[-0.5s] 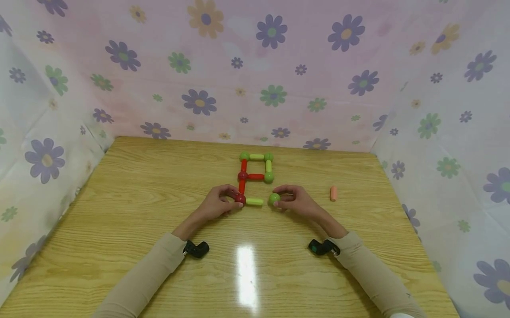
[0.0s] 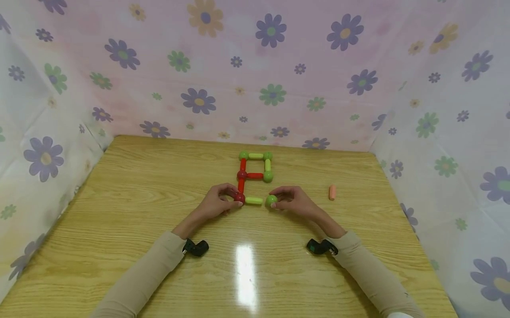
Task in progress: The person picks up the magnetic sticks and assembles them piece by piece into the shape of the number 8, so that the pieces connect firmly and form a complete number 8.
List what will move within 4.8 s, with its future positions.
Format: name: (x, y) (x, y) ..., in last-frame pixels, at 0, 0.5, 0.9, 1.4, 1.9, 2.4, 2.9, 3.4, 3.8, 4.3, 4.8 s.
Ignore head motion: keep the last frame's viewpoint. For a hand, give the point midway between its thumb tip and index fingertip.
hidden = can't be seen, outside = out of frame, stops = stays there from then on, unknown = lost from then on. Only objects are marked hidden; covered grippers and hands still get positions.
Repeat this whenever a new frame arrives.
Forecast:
orange magnetic stick: (332, 193) (332, 193) (332, 193) (332, 193) (332, 193) (332, 193) (331, 193) (331, 193) (330, 193) (327, 193) (320, 193)
right hand: (276, 201) (275, 201) (274, 201) (278, 199) (314, 180) (340, 180) (339, 188) (339, 189) (336, 191) (334, 191) (326, 191)

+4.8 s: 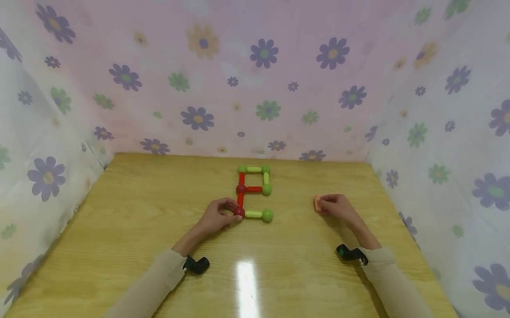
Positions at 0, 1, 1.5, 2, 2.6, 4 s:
orange magnetic stick: (317, 203) (276, 206) (268, 205) stops
right hand: (323, 201) (283, 202) (273, 203) stops

